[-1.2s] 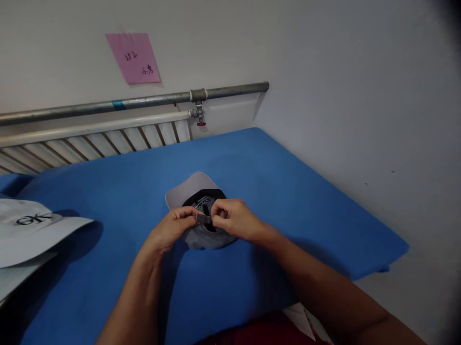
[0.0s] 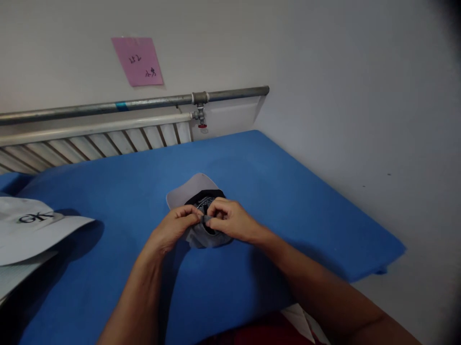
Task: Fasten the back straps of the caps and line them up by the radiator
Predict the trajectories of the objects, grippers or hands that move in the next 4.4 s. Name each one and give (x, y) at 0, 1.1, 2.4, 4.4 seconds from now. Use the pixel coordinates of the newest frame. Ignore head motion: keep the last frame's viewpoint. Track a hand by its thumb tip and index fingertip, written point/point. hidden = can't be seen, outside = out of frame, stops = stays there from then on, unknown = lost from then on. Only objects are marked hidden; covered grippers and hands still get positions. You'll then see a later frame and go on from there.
gray baseball cap with white lettering: (201, 209) (203, 210) (42, 223) (43, 211)
left hand: (203, 217)/(203, 218) (180, 211)/(181, 207) (22, 218)/(34, 218) unknown
right hand: (209, 222)/(211, 221) (229, 189)/(233, 191) (253, 168)/(247, 174) (234, 155)/(227, 180)

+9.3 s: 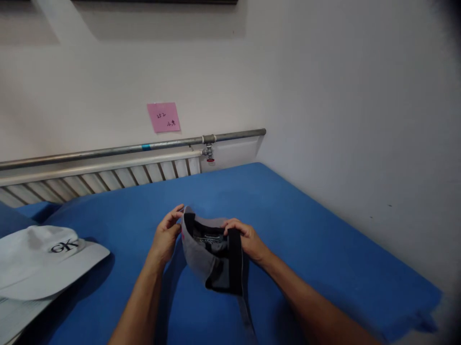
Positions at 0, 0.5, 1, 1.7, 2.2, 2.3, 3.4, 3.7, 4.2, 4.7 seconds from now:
gray baseball cap with white lettering: (214, 251) (208, 229) (214, 229) (214, 234) (209, 233) stops
left hand: (185, 223)/(183, 218) (195, 240)/(209, 225) (193, 245)/(193, 246) (202, 258)/(206, 254) (197, 257)/(197, 261) (197, 252)/(198, 255) (199, 244)/(200, 241) stops
right hand: (227, 235)/(226, 236) (222, 215)/(220, 217) (229, 215)/(225, 212) (232, 238)/(223, 241) (223, 245)/(218, 235) (227, 244)/(222, 235) (212, 242)/(212, 247) (213, 241)/(213, 245) (211, 245)/(211, 249) (213, 246)/(210, 245)

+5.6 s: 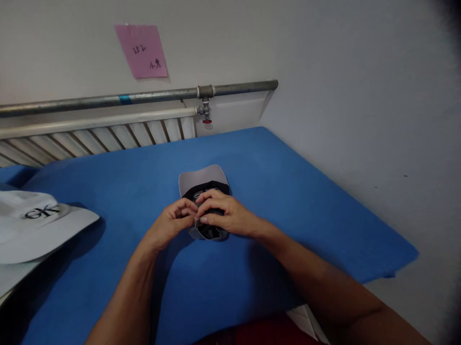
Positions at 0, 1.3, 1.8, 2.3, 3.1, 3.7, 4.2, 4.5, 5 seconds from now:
left hand: (201, 216)/(198, 211) (201, 218)/(198, 212) (202, 222)/(201, 215) (202, 222)/(201, 216) (206, 227)/(206, 221) (203, 226)/(204, 217) (205, 224)/(203, 215) (206, 222)/(205, 214) (206, 217)/(205, 211)
right hand: (201, 221)/(196, 220) (205, 215)/(211, 220) (208, 215)/(212, 219) (207, 218)/(211, 222) (209, 226)/(214, 228) (206, 217)/(210, 221) (206, 213)/(210, 217) (205, 215)/(210, 219) (210, 212)/(210, 216)

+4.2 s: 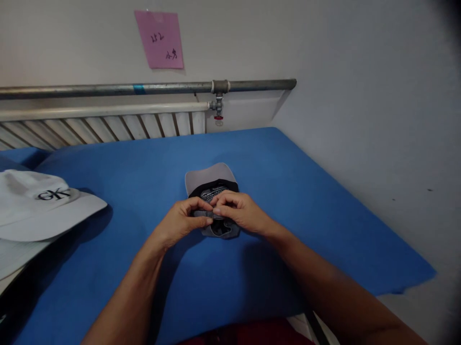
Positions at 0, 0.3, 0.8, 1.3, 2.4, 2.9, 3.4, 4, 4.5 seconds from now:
left hand: (213, 221)/(211, 212) (214, 219)/(213, 211) (214, 214)/(213, 208) (214, 215)/(214, 209) (208, 212)/(209, 212) (203, 214)/(200, 218) (211, 217)/(200, 220) (210, 223)/(205, 220) (205, 222)/(209, 214)
right hand: (215, 210)/(219, 214) (214, 211)/(219, 217) (219, 209)/(219, 213) (222, 210)/(220, 214) (213, 218)/(209, 211) (217, 221)/(210, 214) (214, 226)/(209, 222) (216, 221)/(211, 215) (219, 221)/(214, 213)

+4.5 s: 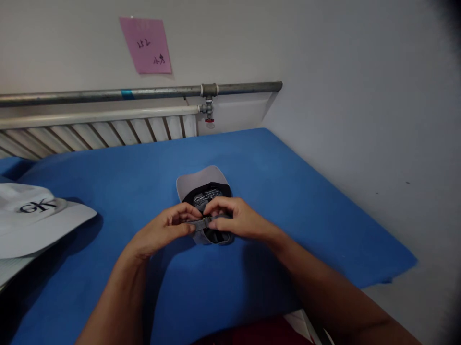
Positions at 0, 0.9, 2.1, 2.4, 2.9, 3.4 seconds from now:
gray baseball cap with white lettering: (205, 202) (205, 202) (206, 203) (208, 205) (210, 205) (210, 221)
left hand: (196, 226)/(201, 217) (204, 224)/(195, 229) (207, 223)/(205, 233) (206, 231)/(204, 241) (193, 223)/(199, 226) (178, 237)/(187, 234)
right hand: (210, 224)/(205, 216) (205, 232)/(199, 225) (211, 226)/(201, 217) (216, 219)/(213, 217) (233, 207)/(220, 200) (231, 220)/(229, 223)

